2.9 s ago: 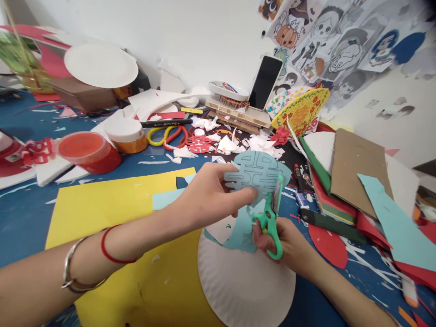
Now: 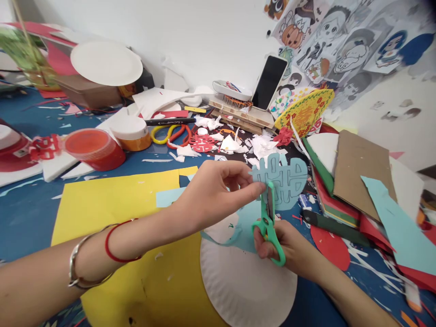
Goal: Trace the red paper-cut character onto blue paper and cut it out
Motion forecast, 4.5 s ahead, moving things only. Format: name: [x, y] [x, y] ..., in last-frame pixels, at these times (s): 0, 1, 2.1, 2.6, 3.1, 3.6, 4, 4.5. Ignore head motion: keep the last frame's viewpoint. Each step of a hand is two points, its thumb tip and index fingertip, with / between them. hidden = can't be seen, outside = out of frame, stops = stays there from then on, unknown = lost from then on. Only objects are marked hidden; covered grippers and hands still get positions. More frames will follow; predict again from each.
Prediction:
green-handled scissors: [268, 223] [272, 225] [271, 224] [272, 225] [272, 224] [274, 229] [278, 235] [278, 231]
light blue paper with traced character: [279, 181] [269, 187] [280, 188] [269, 190] [268, 190] [264, 201] [271, 207] [271, 207]
left hand: [262, 186]/[244, 200] [265, 205]/[259, 213] [266, 202]/[255, 212] [266, 208]/[256, 221] [269, 201]/[262, 212] [268, 204]/[252, 218] [264, 207]/[253, 229] [263, 206]/[252, 226]
right hand: [249, 250]/[265, 254] [259, 251]/[260, 251] [252, 251]/[263, 251] [253, 252]/[260, 252] [252, 249]/[262, 251] [263, 248]/[262, 251] [257, 244]/[258, 242] [254, 240]/[263, 245]

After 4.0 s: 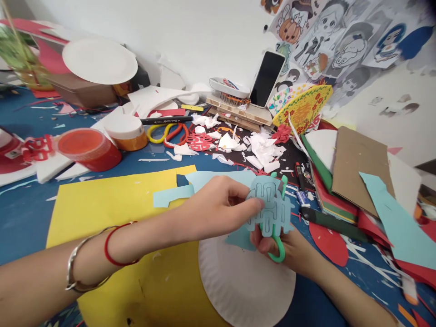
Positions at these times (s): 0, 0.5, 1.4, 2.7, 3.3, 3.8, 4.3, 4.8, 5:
green-handled scissors: [276, 233] [276, 229] [275, 225] [270, 218] stops
light blue paper with traced character: [268, 205] [268, 205] [259, 199] [250, 182] [251, 177] [250, 177] [251, 180] [251, 174] [252, 174]
left hand: [261, 205]/[250, 228] [260, 204]/[250, 224] [256, 190]/[248, 209] [257, 190]/[253, 197] [265, 184]/[255, 196] [266, 185]/[250, 208] [271, 198]/[255, 207] [256, 191]/[248, 198] [258, 191]/[254, 192]
right hand: [255, 242]/[256, 240] [251, 238]/[261, 243] [250, 237]/[265, 246] [251, 238]/[263, 245] [254, 237]/[262, 243] stops

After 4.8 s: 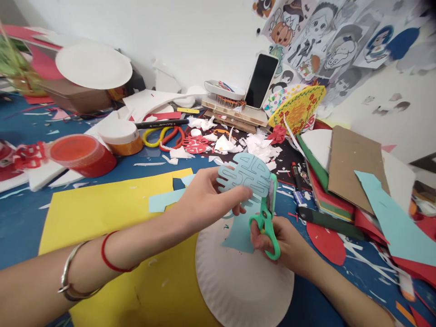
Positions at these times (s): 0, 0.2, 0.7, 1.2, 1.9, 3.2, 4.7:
green-handled scissors: [266, 219] [265, 219] [264, 220] [264, 222] [264, 223] [265, 225] [269, 234]
light blue paper with traced character: [245, 176] [247, 176] [249, 177] [257, 174] [259, 175] [263, 189] [258, 207]
left hand: [251, 194]/[243, 200] [253, 193]/[249, 195] [249, 193]/[244, 198] [251, 189]/[249, 193] [252, 188]/[249, 194] [257, 199]/[253, 207] [261, 207]/[250, 218]
right hand: [252, 241]/[259, 246] [252, 241]/[257, 245] [252, 242]/[258, 246] [248, 247]/[259, 249] [250, 248]/[259, 252] [243, 254]/[257, 253] [249, 248]/[260, 250]

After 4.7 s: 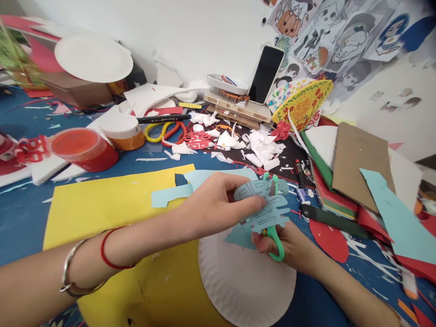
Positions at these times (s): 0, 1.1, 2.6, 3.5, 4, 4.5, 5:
light blue paper with traced character: [263, 203] [271, 207] [280, 207] [285, 212] [287, 211] [271, 210] [272, 211]
left hand: [266, 203]/[254, 215] [272, 205]/[260, 226] [262, 192]/[254, 214] [261, 201]/[247, 222] [266, 207]/[250, 222] [257, 193]/[250, 211] [256, 198]/[248, 215]
right hand: [253, 244]/[263, 246] [250, 243]/[258, 246] [248, 231]/[255, 238] [251, 239]/[258, 245] [250, 234]/[251, 239] [249, 232]/[258, 244] [249, 235]/[254, 243]

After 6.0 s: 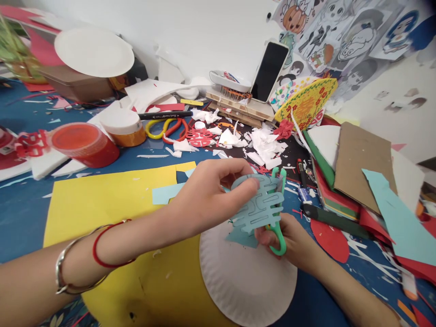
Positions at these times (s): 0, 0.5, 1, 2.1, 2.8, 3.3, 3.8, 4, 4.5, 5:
green-handled scissors: [277, 221] [277, 214] [273, 214] [266, 222] [268, 225] [269, 220] [270, 217] [270, 217] [268, 222] [266, 221]
light blue paper with traced character: [258, 201] [258, 189] [254, 184] [246, 173] [241, 166] [248, 177] [249, 184] [250, 184] [252, 177] [254, 178]
left hand: [254, 182]/[250, 198] [265, 203]/[264, 205] [253, 196]/[253, 202] [260, 171]/[247, 187] [255, 165]/[233, 187] [262, 179]/[243, 196] [265, 184]/[251, 197] [264, 187]/[257, 193] [262, 185]/[247, 195] [265, 186]/[250, 193]
right hand: [258, 234]/[265, 243] [258, 233]/[267, 240] [256, 237]/[262, 240] [250, 248]/[258, 247] [258, 258]/[260, 252] [261, 251]/[256, 249] [261, 247]/[258, 248] [259, 246]/[259, 247] [254, 250]/[262, 250] [255, 249]/[263, 251]

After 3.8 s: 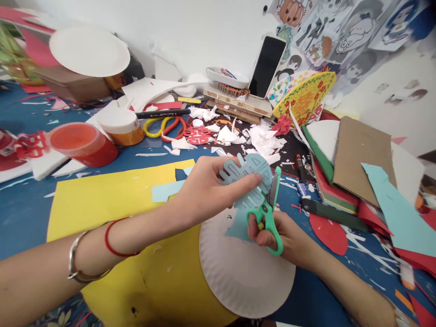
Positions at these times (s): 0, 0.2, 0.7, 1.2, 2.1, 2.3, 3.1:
light blue paper with traced character: [246, 179] [247, 180] [248, 172] [250, 173] [251, 181] [252, 186] [259, 191]
left hand: [262, 179]/[248, 191] [260, 182]/[253, 188] [258, 180]/[244, 190] [261, 180]/[246, 187] [262, 181]/[249, 190] [264, 185]/[250, 196] [268, 195]/[255, 199]

